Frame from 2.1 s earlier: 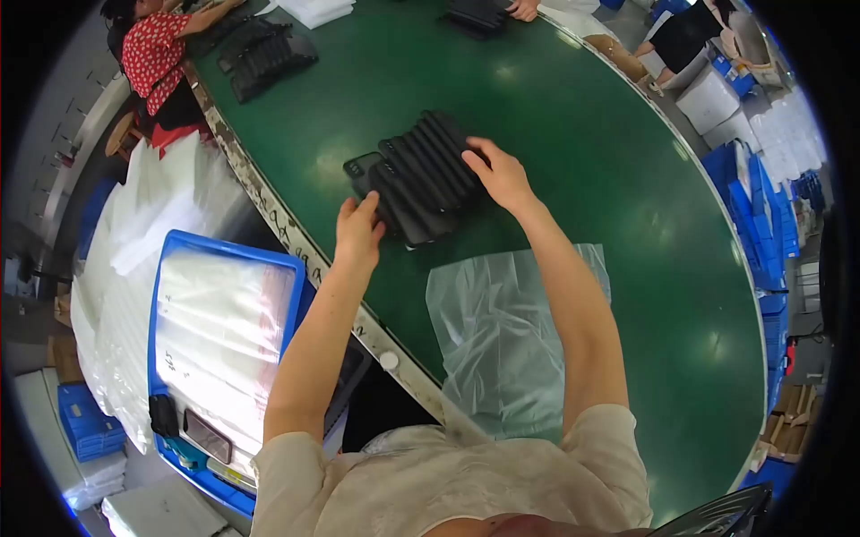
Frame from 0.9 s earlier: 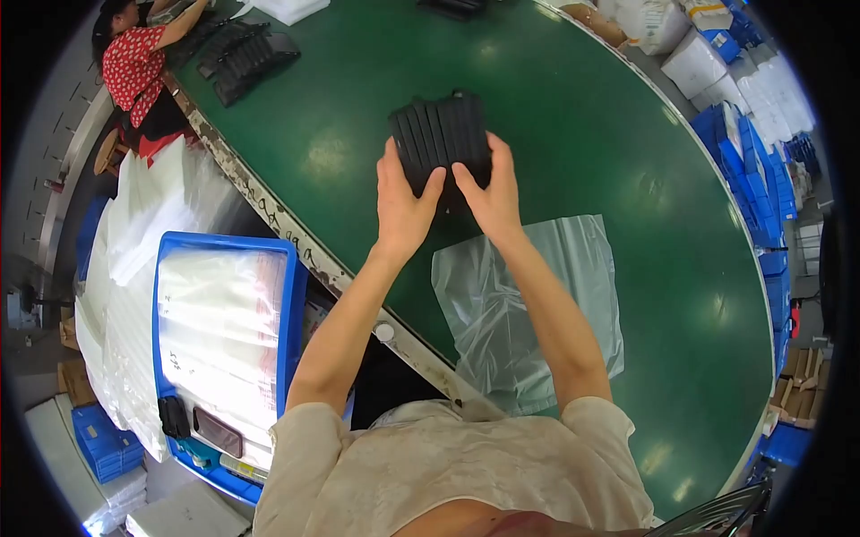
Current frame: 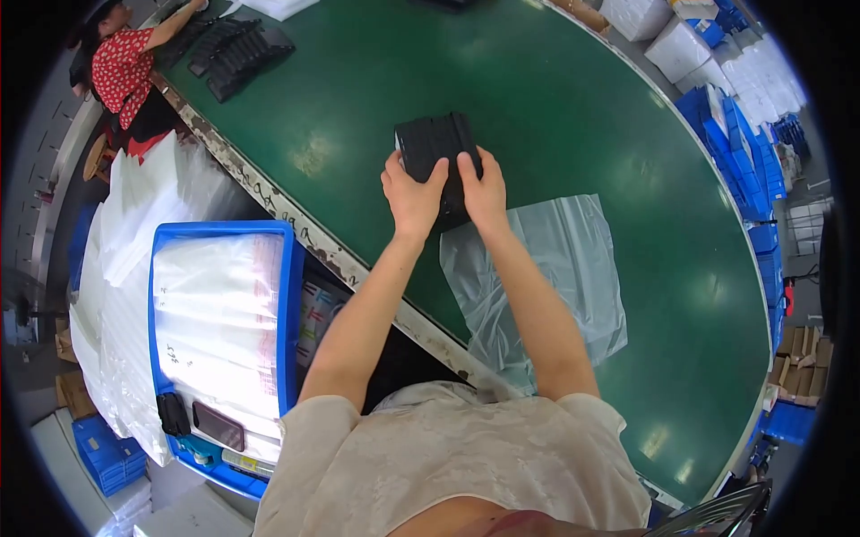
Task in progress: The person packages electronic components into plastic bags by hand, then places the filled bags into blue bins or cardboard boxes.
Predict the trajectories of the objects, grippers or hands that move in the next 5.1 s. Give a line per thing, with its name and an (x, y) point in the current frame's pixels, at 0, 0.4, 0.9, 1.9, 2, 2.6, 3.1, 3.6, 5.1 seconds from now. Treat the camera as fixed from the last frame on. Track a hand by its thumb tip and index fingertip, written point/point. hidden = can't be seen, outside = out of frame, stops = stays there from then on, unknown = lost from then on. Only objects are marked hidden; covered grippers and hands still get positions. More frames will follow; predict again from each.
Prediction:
stack of black phone cases: (438, 158) (436, 165) (438, 162) (586, 350) (596, 305) (588, 201) (544, 200) (490, 249) hidden
clear plastic bag: (535, 289) (535, 289) (535, 289) (575, 312) (587, 294) (541, 184) (540, 194) (500, 258) hidden
left hand: (442, 164)/(394, 153) (439, 166)/(393, 150) (440, 159)/(413, 157) (609, 349)/(611, 330) (599, 360)/(605, 333) (517, 275)/(514, 266) (523, 278)/(526, 273) (440, 378)/(442, 371) outside
right hand: (461, 157)/(478, 144) (455, 166)/(478, 146) (419, 198)/(469, 146) (569, 367)/(614, 325) (569, 341)/(614, 298) (583, 234)/(612, 186) (554, 222)/(558, 167) (502, 239)/(545, 182) (169, 425)/(162, 416)

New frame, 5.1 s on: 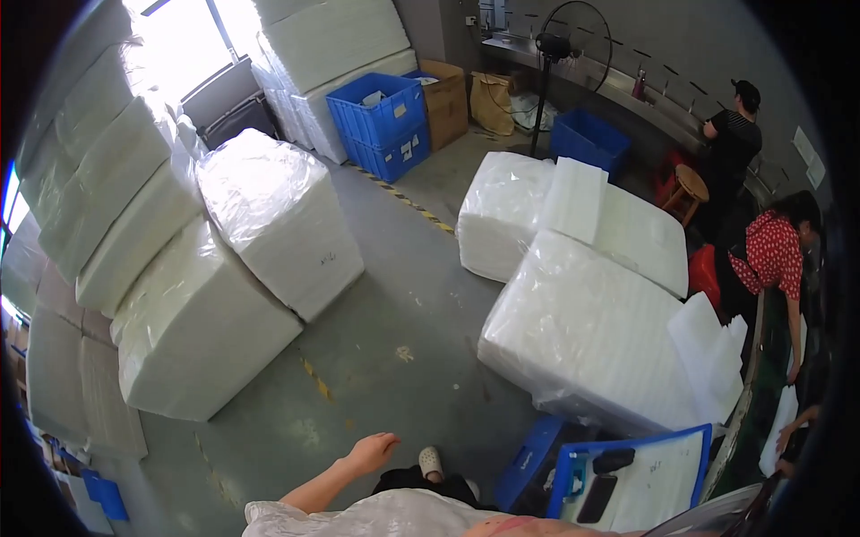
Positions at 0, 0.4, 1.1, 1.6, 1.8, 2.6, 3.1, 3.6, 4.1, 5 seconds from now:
black-handled magnifying glass: hidden hidden hidden hidden hidden hidden (410, 77) (414, 70) (414, 71) (385, 101)
left hand: (392, 431)/(397, 427) (351, 263)/(353, 262) (380, 113)/(380, 116) (402, 92)/(402, 95) (407, 89)/(406, 95) (405, 90)/(407, 97) (406, 94)/(407, 100) (409, 96)/(409, 102) (408, 90)/(411, 96) (386, 100)/(387, 103)
right hand: (655, 522)/(670, 532) (594, 279)/(609, 273) (469, 129)/(471, 127) (445, 67)/(445, 67) (436, 66)/(435, 66) (409, 78)/(407, 78) (407, 79)/(408, 78) (414, 66)/(413, 66) (408, 72)/(410, 72) (382, 98)/(383, 99)

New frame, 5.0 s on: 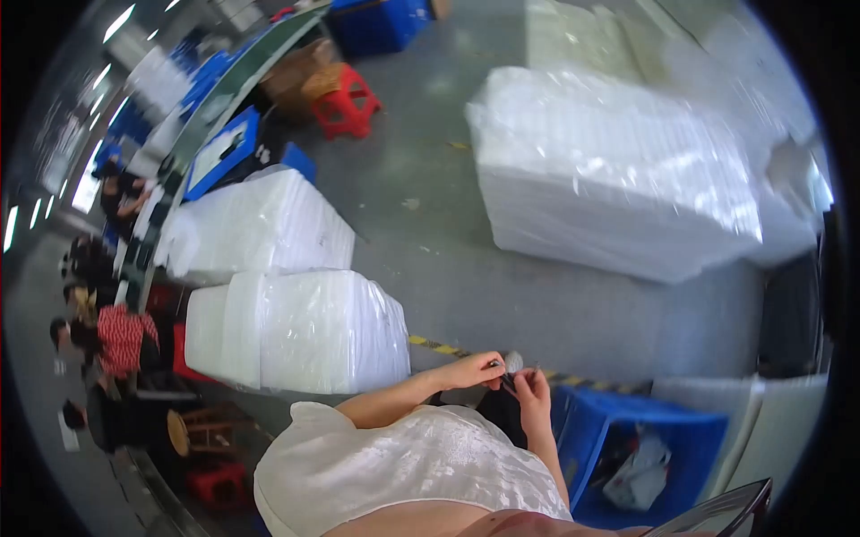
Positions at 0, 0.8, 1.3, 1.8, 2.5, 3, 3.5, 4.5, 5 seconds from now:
black-handled magnifying glass: (508, 371) (274, 116) (213, 135) (204, 170) hidden hidden hidden hidden hidden
red stool with woven cushion: (341, 99) (341, 99) (341, 99) (349, 96) (370, 99) (331, 120) (315, 109) (297, 96) hidden
left hand: (503, 370)/(504, 372) (270, 124)/(278, 126) (211, 141)/(213, 143) (208, 175)/(203, 178) (243, 102)/(245, 102) (227, 125)/(228, 128) (218, 131)/(221, 134) (227, 128)/(231, 130) (244, 124)/(248, 127)
right hand: (519, 376)/(520, 376) (357, 123)/(360, 126) (310, 73)/(312, 74) (295, 81)/(298, 81) (313, 98)/(320, 99) (281, 115)/(285, 118) (273, 104)/(277, 106) (258, 86)/(261, 88) (261, 77)/(266, 76)

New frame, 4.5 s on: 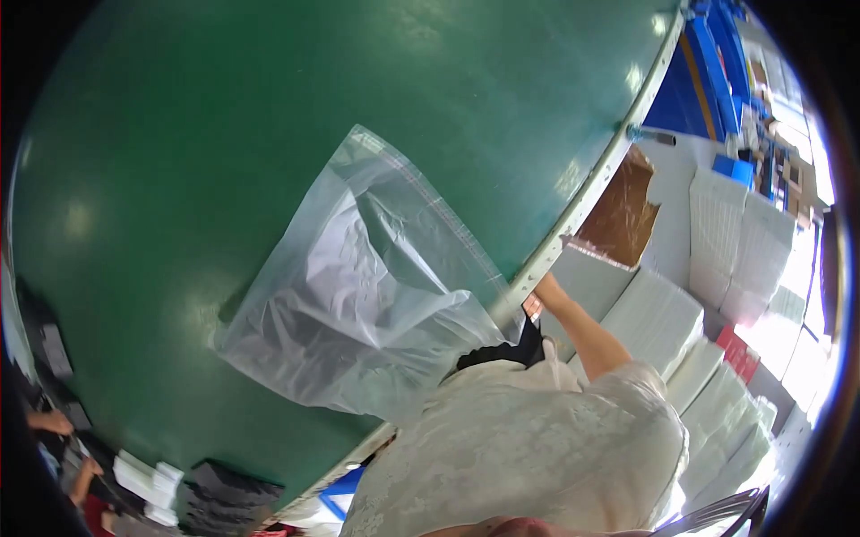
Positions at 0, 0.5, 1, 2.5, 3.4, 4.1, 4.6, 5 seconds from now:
stack of black phone cases: (322, 275) (322, 275) (322, 275) (322, 275) (225, 358) (229, 313) stops
clear plastic bag: (356, 289) (356, 289) (356, 289) (356, 289) (281, 390) (280, 339) stops
stack of black phone cases: (235, 487) (235, 487) (235, 487) (235, 487) (235, 487) (215, 465) (234, 493) (247, 473)
left hand: (390, 422)/(393, 414) (441, 412)/(440, 402) (407, 377)/(404, 375) (442, 419)/(461, 419) (303, 487)/(283, 483) (236, 480)/(235, 475) (267, 515)/(266, 520) (271, 499)/(270, 499)
right hand: (514, 268)/(507, 266) (563, 324)/(570, 312) (493, 249)/(483, 237) (493, 420)/(463, 455) (268, 472)/(207, 454) (229, 505)/(201, 479) (259, 508)/(225, 500) (266, 496)/(233, 486)

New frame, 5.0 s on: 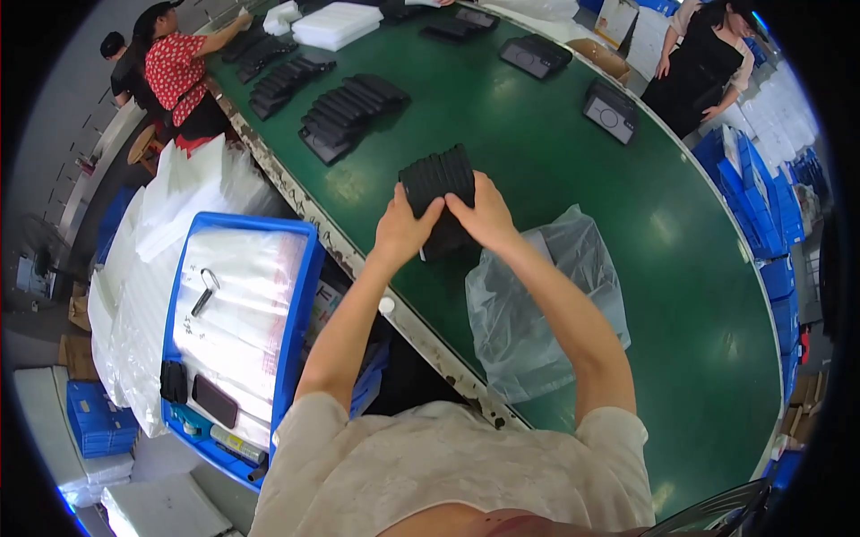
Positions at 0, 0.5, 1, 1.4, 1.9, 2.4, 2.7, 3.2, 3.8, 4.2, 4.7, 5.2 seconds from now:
stack of black phone cases: (535, 262) (535, 262) (535, 262) (535, 262) (535, 262) (535, 262) (535, 262) (561, 220) (574, 235) (578, 228) (589, 241) (594, 252)
clear plastic bag: (544, 306) (544, 306) (544, 306) (558, 292) (560, 302) (556, 278) (555, 282) (548, 247) (550, 259) (545, 253) (550, 265) (560, 273)
stack of black phone cases: (439, 191) (444, 210) (483, 196) (607, 394) (533, 319) (528, 285) (534, 284) (525, 235) (541, 244) (544, 240) (539, 242) (536, 241)
thin adhesive backing strip: hidden hidden hidden hidden hidden hidden hidden hidden (583, 333) outside (533, 528) hidden
left hand: (439, 203)/(396, 187) (448, 216)/(414, 214) (467, 244)/(447, 234) (547, 346)/(540, 337) (562, 398)/(562, 395) (518, 373)/(515, 353) (514, 356)/(505, 315) (475, 285)/(475, 250) (569, 289)/(594, 279) (544, 285)/(571, 284) (544, 286)/(572, 284) (488, 302)/(524, 303)
right hand: (448, 203)/(472, 177) (453, 216)/(481, 176) (486, 191)/(491, 156) (649, 429)/(632, 350) (538, 345)/(580, 293) (520, 325)/(578, 293) (571, 317)/(626, 302) (585, 307)/(619, 285) (580, 343)/(584, 340) outside (508, 516)/(508, 525) (532, 518)/(533, 524)

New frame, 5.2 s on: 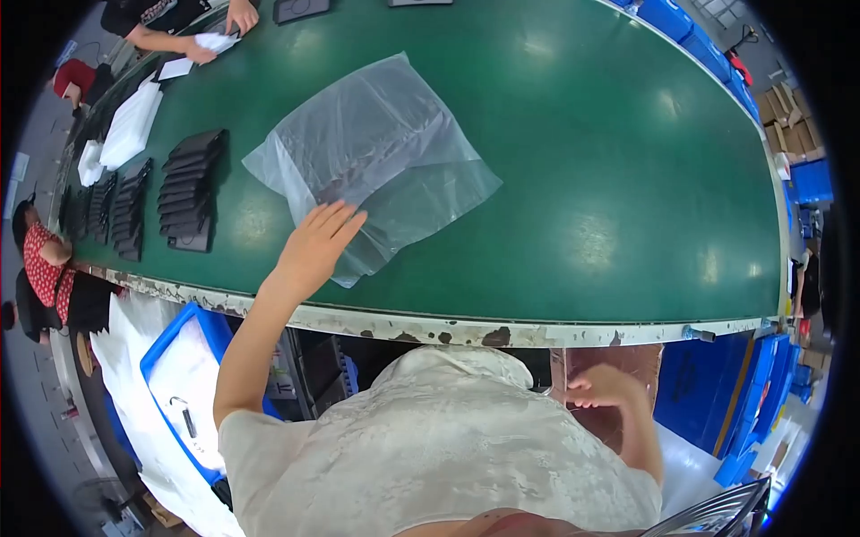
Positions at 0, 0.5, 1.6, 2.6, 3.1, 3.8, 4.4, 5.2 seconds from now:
stack of black phone cases: (390, 118) (395, 121) (414, 107) hidden hidden hidden hidden hidden
clear plastic bag: (370, 164) (356, 161) (308, 131) stops
stack of black phone cases: (325, 158) (327, 161) (351, 152) hidden hidden hidden hidden hidden
single black phone case: hidden hidden (193, 148) (229, 204) (244, 251) (186, 254) (194, 240) (206, 240)
white liner sheet: hidden hidden hidden (226, 202) (241, 247) (163, 235) (212, 277) (250, 236)
left hand: (332, 243)/(362, 217) (336, 256)/(335, 248) (223, 142)/(211, 131) (249, 246)/(264, 223) (251, 257)/(267, 239) (209, 303)/(197, 280) (221, 340)/(222, 304) (229, 337)/(226, 306)
right hand: (565, 399)/(576, 401) (481, 167)/(467, 162) (493, 100)/(491, 99) (257, 235)/(214, 205) (240, 260)/(171, 227) (189, 236)/(162, 227) (205, 262)/(179, 261) (235, 234)/(216, 208)

